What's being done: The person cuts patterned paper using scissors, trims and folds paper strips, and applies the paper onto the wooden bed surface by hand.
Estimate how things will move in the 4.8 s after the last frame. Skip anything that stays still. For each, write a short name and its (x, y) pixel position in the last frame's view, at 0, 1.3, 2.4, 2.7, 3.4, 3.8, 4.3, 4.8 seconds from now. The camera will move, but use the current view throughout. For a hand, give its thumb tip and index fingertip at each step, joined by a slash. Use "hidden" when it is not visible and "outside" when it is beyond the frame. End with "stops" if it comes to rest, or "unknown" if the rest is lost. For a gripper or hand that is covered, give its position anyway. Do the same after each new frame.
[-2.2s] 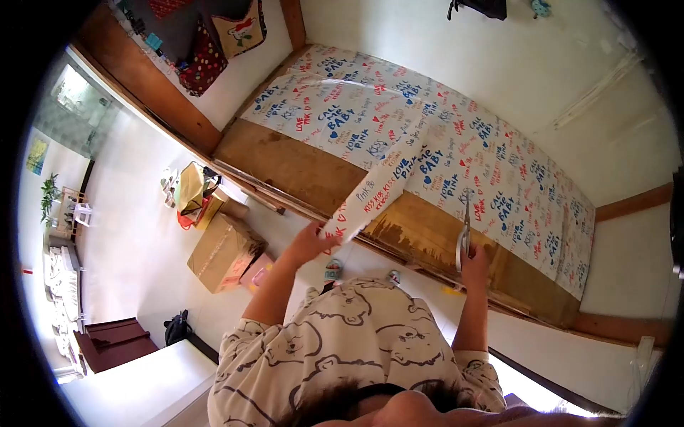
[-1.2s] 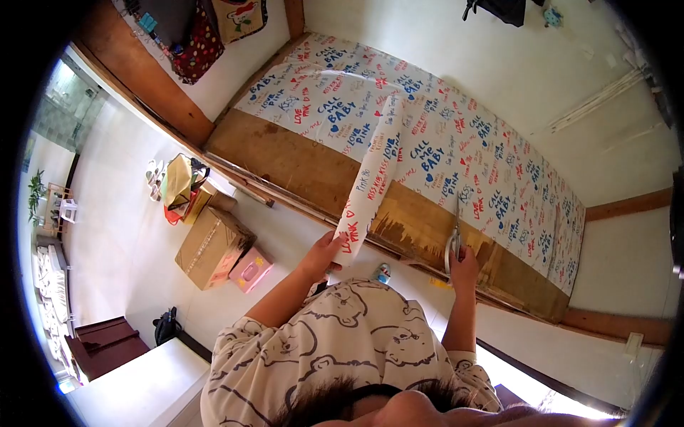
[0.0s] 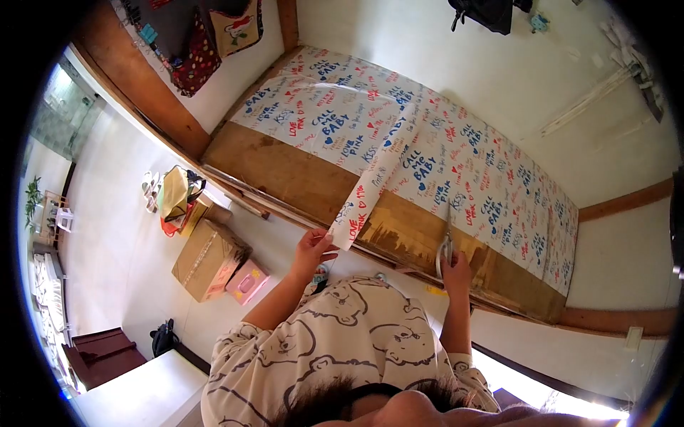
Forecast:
silver scissors: (447, 240) (449, 241) (441, 226) (443, 224) (433, 225) (432, 223) (428, 218) (427, 213)
roll of patterned paper: (374, 179) (382, 176) (393, 171) (399, 170) (394, 166) (390, 168) (388, 162) (379, 156)
left hand: (328, 233)/(327, 232) (344, 240)/(333, 233) (361, 238)/(367, 229) (364, 241)/(381, 225) (367, 231)/(375, 215) (356, 224)/(354, 202) (358, 222)/(366, 211) (358, 220)/(360, 211)
right hand: (441, 256)/(451, 251) (448, 255)/(454, 253) (448, 241)/(446, 238) (448, 236)/(448, 240) (447, 231)/(432, 248) (448, 227)/(434, 241) (443, 224)/(422, 229) (440, 221)/(430, 234)

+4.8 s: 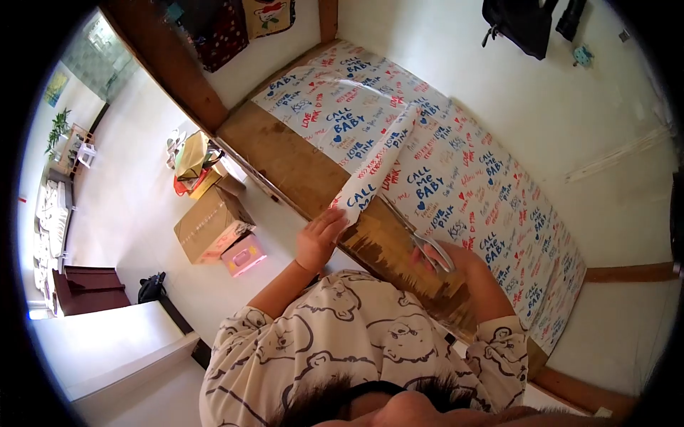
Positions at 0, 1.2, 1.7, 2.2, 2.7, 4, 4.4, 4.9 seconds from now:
silver scissors: (415, 235) (477, 235) (475, 237) (475, 242) (475, 242) (473, 237) (473, 234) (430, 241)
roll of patterned paper: (377, 164) (379, 171) (387, 172) (416, 198) (401, 189) (389, 180) stops
left hand: (341, 224)/(344, 216) (342, 224)/(342, 202) (346, 226)/(349, 204) (381, 250)/(384, 227) (363, 247)/(371, 225) (338, 245)/(350, 229) (342, 246)/(353, 231) (349, 237)/(352, 218)
right hand: (425, 246)/(415, 257) (467, 244)/(479, 250) (470, 254)/(482, 249) (400, 253)/(390, 257) (399, 249)/(390, 244) (473, 251)/(485, 247) (471, 241)/(466, 247) (445, 242)/(431, 261)

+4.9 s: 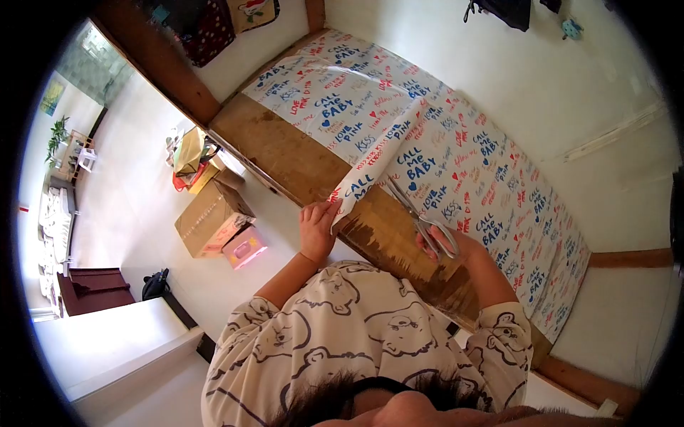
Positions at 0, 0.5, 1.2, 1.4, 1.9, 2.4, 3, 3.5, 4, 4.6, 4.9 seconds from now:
silver scissors: (421, 221) (414, 217) (419, 205) (421, 202) (418, 194) (418, 193) (419, 194) (420, 195) (415, 192) (412, 189) (412, 183)
left hand: (338, 219)/(339, 199) (333, 217)/(335, 196) (331, 216)/(336, 195) (329, 218)/(342, 198) (329, 219)/(345, 203) (331, 220)/(347, 205) (332, 222)/(348, 205) (333, 220)/(349, 206) (340, 226)/(350, 208) (337, 223)/(351, 209) (329, 207)/(325, 177)
right hand: (435, 221)/(423, 242) (422, 217)/(414, 242) (430, 205)/(419, 228) (434, 204)/(423, 226) (425, 195)/(425, 215) (426, 192)/(425, 217) (427, 190)/(427, 215) (424, 194)/(429, 215) (418, 191)/(427, 210) (414, 188)/(425, 207) (412, 183)/(418, 203)

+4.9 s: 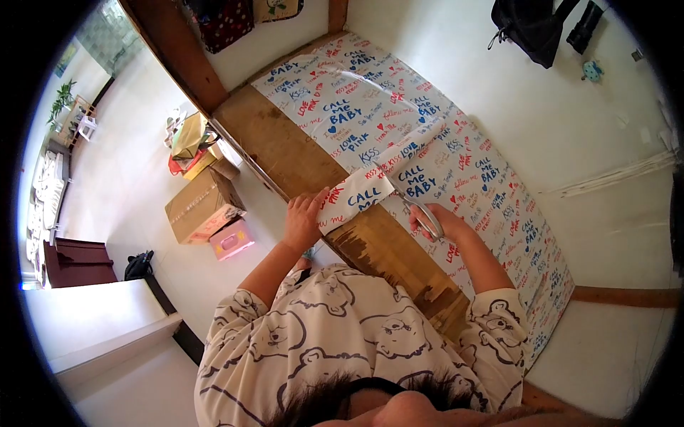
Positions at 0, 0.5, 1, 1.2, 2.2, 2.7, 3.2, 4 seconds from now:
silver scissors: (411, 203) (422, 211) (424, 208) (425, 209) (421, 220) (419, 217) (418, 215) (429, 240)
roll of patterned paper: (382, 171) (391, 174) (392, 177) (393, 176) (388, 181) (387, 183) (388, 184) (397, 196)
left hand: (326, 215)/(326, 186) (325, 222)/(341, 207) (327, 225)/(345, 209) (331, 230)/(348, 213) (329, 224)/(341, 207) (337, 235)/(349, 219) (341, 243)/(352, 226) (343, 249)/(354, 231)
right hand: (412, 203)/(415, 222) (429, 213)/(431, 232) (433, 206)/(433, 229) (435, 207)/(435, 230) (428, 218)/(429, 239) (424, 219)/(427, 238) (422, 215)/(425, 235) (436, 242)/(436, 258)

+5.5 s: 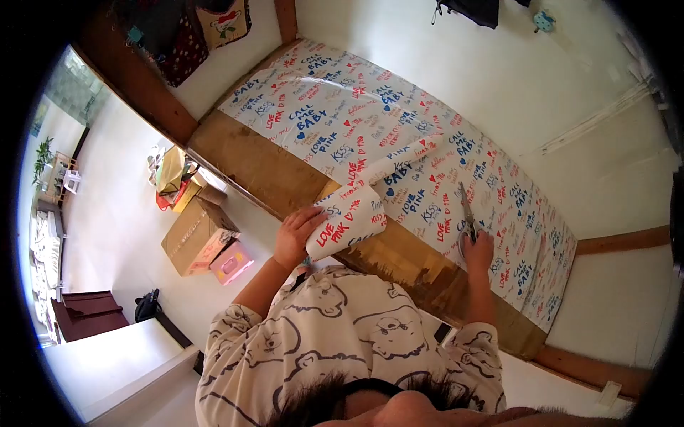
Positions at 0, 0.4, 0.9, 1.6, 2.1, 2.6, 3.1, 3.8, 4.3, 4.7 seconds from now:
roll of patterned paper: (369, 186) (372, 187) (365, 189) (373, 180) (371, 182) (371, 190) (385, 196) (425, 218) (424, 201) (357, 183)
left hand: (322, 232)/(326, 213) (326, 238)/(332, 219) (323, 241)/(326, 221) (281, 199)/(279, 184) (298, 179)/(295, 179) (292, 172)/(296, 176) (297, 177)/(301, 172) (327, 217)/(327, 197) (369, 60)/(371, 34) (278, 104)/(282, 104)
right hand: (467, 233)/(478, 231) (386, 178)/(383, 185) (367, 172)/(368, 177) (377, 168)/(384, 165) (377, 162)/(370, 163) (387, 163)/(368, 164) (409, 164)/(392, 171) (438, 182)/(428, 173) (403, 205)/(403, 202) (351, 192)/(350, 189)

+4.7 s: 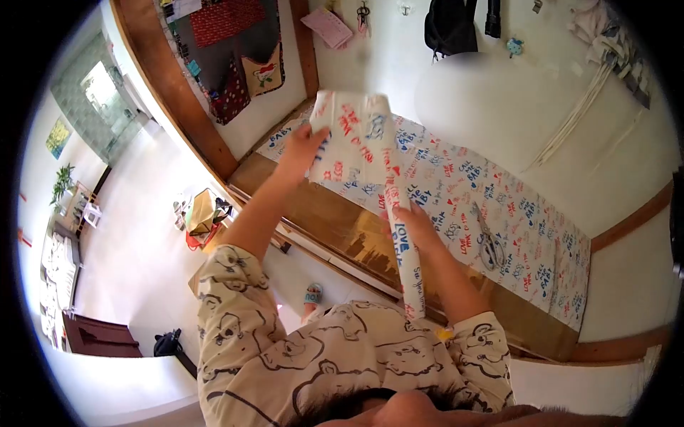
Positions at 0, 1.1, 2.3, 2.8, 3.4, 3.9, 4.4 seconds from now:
silver scissors: (487, 238) (487, 238) (487, 238) (493, 238) (563, 259) (570, 264) (570, 264)
roll of patterned paper: (395, 203) (391, 219) (439, 207) (440, 222) (534, 258) (537, 271) (527, 268)
left hand: (325, 141)/(326, 143) (299, 192)/(297, 173) (433, 210)/(447, 220) (441, 238)/(439, 237) (534, 271)/(529, 271) (541, 280)/(538, 282) (522, 289)/(518, 267)
right hand: (393, 209)/(390, 209) (397, 218)/(392, 204) (458, 253)/(424, 242) (495, 259)/(505, 252) (559, 275)/(565, 272) (545, 305)/(534, 297) (540, 322)/(542, 320)

